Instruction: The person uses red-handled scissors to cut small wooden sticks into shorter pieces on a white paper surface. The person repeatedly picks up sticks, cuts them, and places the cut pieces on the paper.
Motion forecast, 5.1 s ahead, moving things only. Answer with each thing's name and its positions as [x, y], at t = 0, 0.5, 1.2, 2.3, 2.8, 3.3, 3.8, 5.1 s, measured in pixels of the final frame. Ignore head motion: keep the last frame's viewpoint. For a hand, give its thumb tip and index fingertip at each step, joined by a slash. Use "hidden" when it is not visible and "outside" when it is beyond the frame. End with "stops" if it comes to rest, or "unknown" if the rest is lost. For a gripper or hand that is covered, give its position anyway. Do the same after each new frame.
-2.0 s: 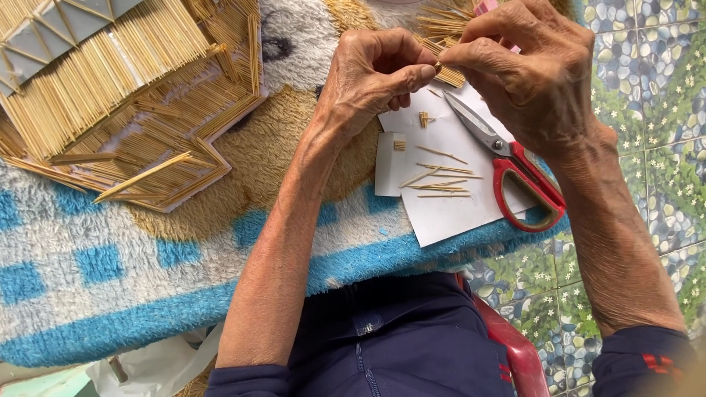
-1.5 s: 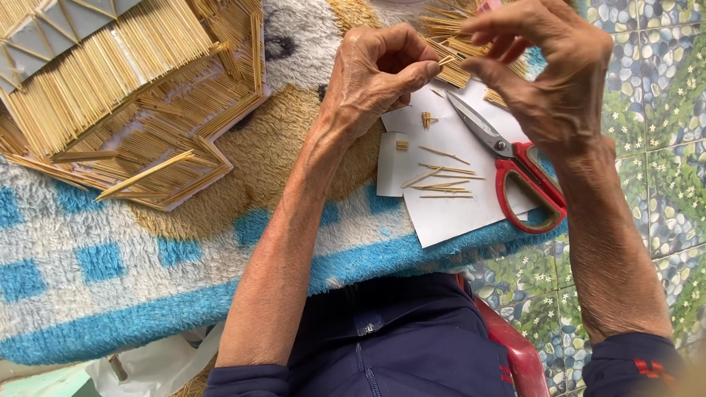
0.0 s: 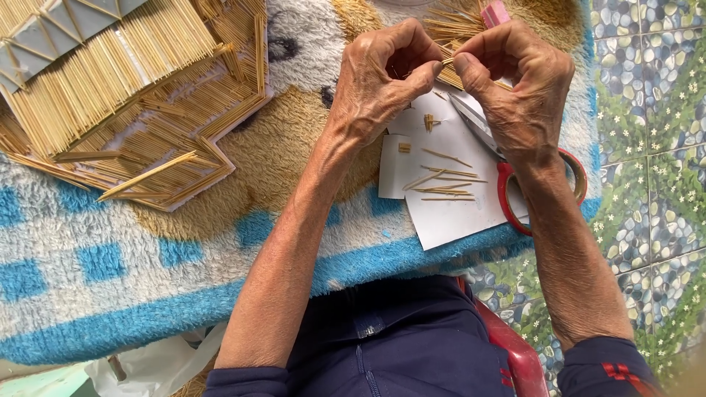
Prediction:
small bunch of thin wooden sticks: [446, 62] [436, 64] [437, 71] [432, 65] [428, 58] [426, 49] [449, 74] [445, 59]
left hand: [432, 67]/[434, 71] [420, 74]/[427, 73] [424, 81]/[429, 80] [419, 62]/[420, 69] [418, 59]/[408, 66] [413, 49]/[415, 56] [453, 75]/[439, 77] [437, 62]/[443, 57]
right hand: [455, 55]/[465, 56] [451, 57]/[451, 57] [461, 88]/[463, 87] [445, 58]/[452, 75] [435, 50]/[444, 68] [429, 46]/[437, 56] [451, 70]/[462, 75] [450, 55]/[463, 56]

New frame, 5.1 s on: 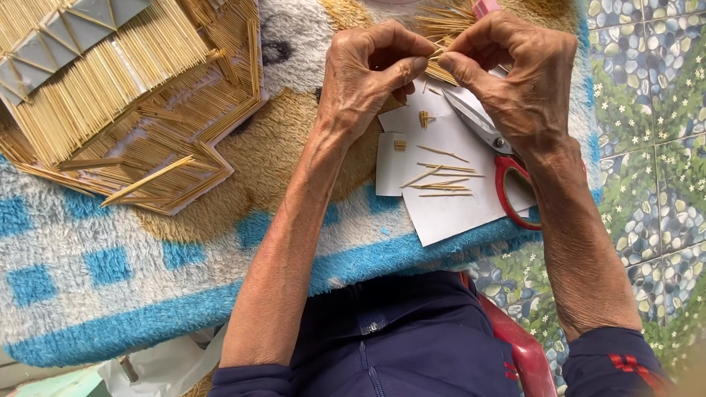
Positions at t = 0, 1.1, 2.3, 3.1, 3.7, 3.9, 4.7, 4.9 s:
red-handled scissors: [509, 158] [509, 158] [509, 158] [509, 158] [509, 158] [509, 158] [561, 145] [504, 110]
small bunch of thin wooden sticks: [435, 56] [431, 58] [439, 50] [433, 46] [437, 51] [435, 46] [447, 36] [435, 30]
left hand: [427, 60]/[432, 55] [422, 59]/[429, 62] [432, 51]/[428, 53] [426, 45]/[426, 47] [432, 51]/[428, 61] [430, 47]/[426, 58] [438, 44]/[435, 55] [432, 27]/[433, 38]
right hand: [439, 52]/[452, 53] [433, 56]/[440, 47] [440, 47]/[449, 48] [459, 28]/[447, 33] [444, 46]/[452, 46] [497, 61]/[498, 54] [560, 181]/[582, 150] [487, 137]/[529, 107]

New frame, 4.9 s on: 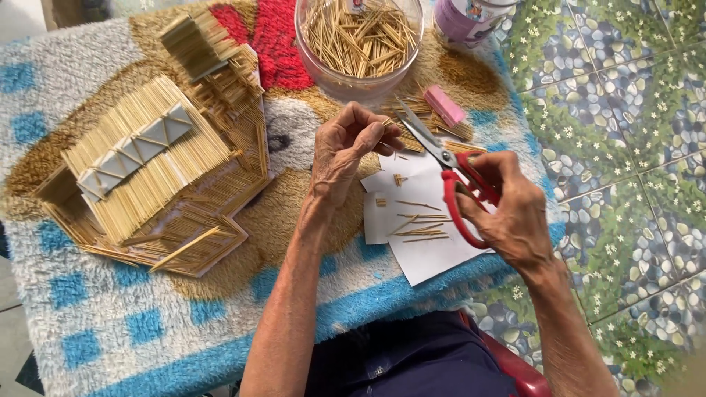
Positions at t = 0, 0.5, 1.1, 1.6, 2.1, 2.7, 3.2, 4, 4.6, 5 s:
red-handled scissors: [453, 169] [426, 159] [422, 160] [420, 164] [465, 171] [466, 129] [445, 131] [434, 119] [430, 122] [424, 118]
small bunch of thin wooden sticks: [387, 122] [379, 120] [381, 122] [382, 124] [387, 120] [428, 147] [421, 150] [409, 137] [408, 134] [400, 135]
left hand: [384, 121]/[388, 127] [381, 121]/[384, 124] [383, 122]/[385, 126] [383, 124]/[387, 127] [384, 123]/[387, 127] [423, 149]/[416, 156] [417, 150]/[411, 155] [399, 141]/[398, 143] [401, 138]/[398, 141] [389, 138]/[392, 138]
right hand: [446, 189]/[473, 164] [409, 193]/[436, 157] [405, 193]/[432, 158] [410, 184]/[432, 164] [452, 195]/[475, 174] [427, 143]/[456, 124] [421, 141]/[442, 123] [419, 135]/[445, 113] [416, 138]/[442, 110] [409, 133]/[436, 108]

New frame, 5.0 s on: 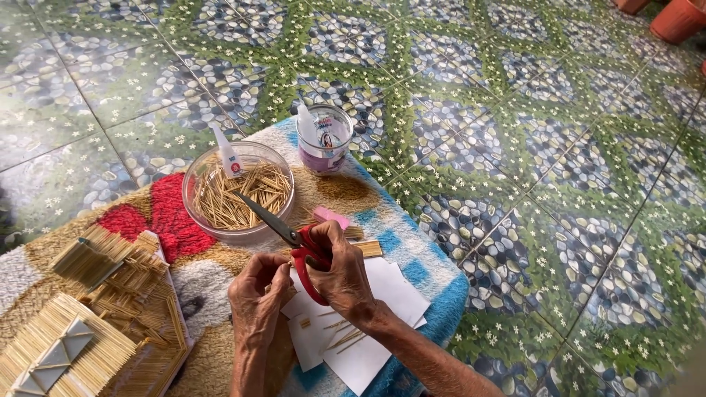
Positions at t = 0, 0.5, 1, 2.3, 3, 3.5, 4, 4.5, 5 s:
red-handled scissors: [301, 246] [302, 246] [306, 246] [299, 246] [320, 258] [327, 261] [340, 300] [337, 308] [353, 335]
small bunch of thin wooden sticks: [290, 262] [293, 264] [295, 263] [283, 270] [298, 283] [281, 268] [286, 282] [300, 296] [316, 317]
left hand: [285, 267]/[288, 265] [287, 267]/[289, 270] [291, 267]/[293, 269] [282, 270]/[281, 269] [294, 283]/[290, 285] [281, 270]/[280, 269] [285, 285]/[284, 284] [302, 298]/[302, 301] [314, 324]/[317, 332]
right hand: [295, 260]/[309, 235] [298, 260]/[311, 236] [298, 260]/[313, 237] [279, 268]/[298, 248] [316, 279]/[330, 258] [315, 285]/[333, 260] [331, 327]/[347, 289] [331, 346]/[346, 302] [348, 357]/[363, 339]

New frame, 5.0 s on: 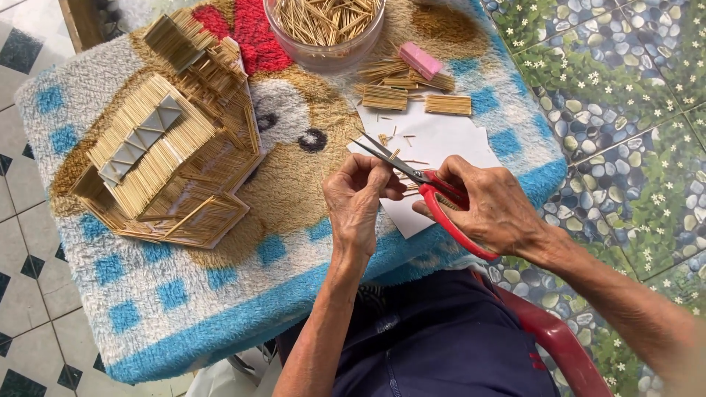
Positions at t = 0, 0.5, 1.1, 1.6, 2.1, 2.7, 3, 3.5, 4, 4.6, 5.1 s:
red-handled scissors: [428, 184] [442, 201] [464, 195] [495, 155] stops
small bunch of thin wooden sticks: [393, 157] [402, 171] [366, 167] [424, 197] [435, 220] [416, 219] [410, 221] [408, 223] [394, 214] [385, 226] [382, 229]
left hand: [390, 163]/[391, 173] [397, 178]/[397, 187] [361, 172]/[363, 181] [414, 202]/[413, 211] [423, 224]/[421, 233] [408, 221]/[404, 230] [398, 224]/[402, 231] [401, 221]/[402, 227] [385, 215]/[390, 222] [378, 228]/[379, 236] [371, 230]/[373, 237]
right hand: [418, 204]/[438, 192] [429, 219]/[452, 221] [476, 249]/[479, 209] [502, 175]/[514, 150] [439, 219]/[442, 217] [421, 215]/[423, 219] [413, 218]/[414, 222] [414, 214]/[415, 226] [396, 211]/[395, 208] [384, 225]/[394, 219] [386, 227]/[390, 225]

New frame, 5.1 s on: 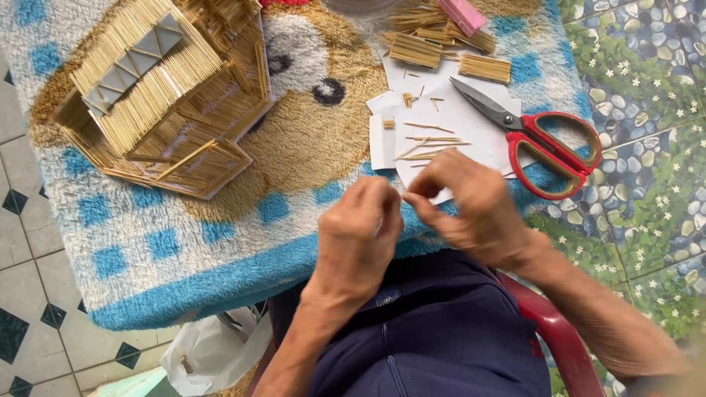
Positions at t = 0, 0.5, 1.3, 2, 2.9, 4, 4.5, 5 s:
small bunch of thin wooden sticks: [402, 195] [401, 192] [407, 169] [418, 97] [407, 97] stops
group of loose toothpicks: [430, 149] [430, 149] [430, 149] [430, 149] [430, 149] [430, 143] [405, 152] [405, 152]
left hand: [390, 195]/[392, 203] [399, 190]/[398, 200] [398, 158]/[406, 194] [409, 89]/[413, 88] [350, 20]/[353, 23] [378, 163]/[378, 139] [379, 161]/[376, 138] [376, 153]/[374, 139]
right hand: [407, 194]/[412, 193] [405, 187]/[405, 185] [410, 161]/[403, 168] [432, 87]/[434, 87] [415, 119]/[415, 110] [443, 128]/[446, 120] [399, 123]/[394, 117] [395, 126]/[382, 119]

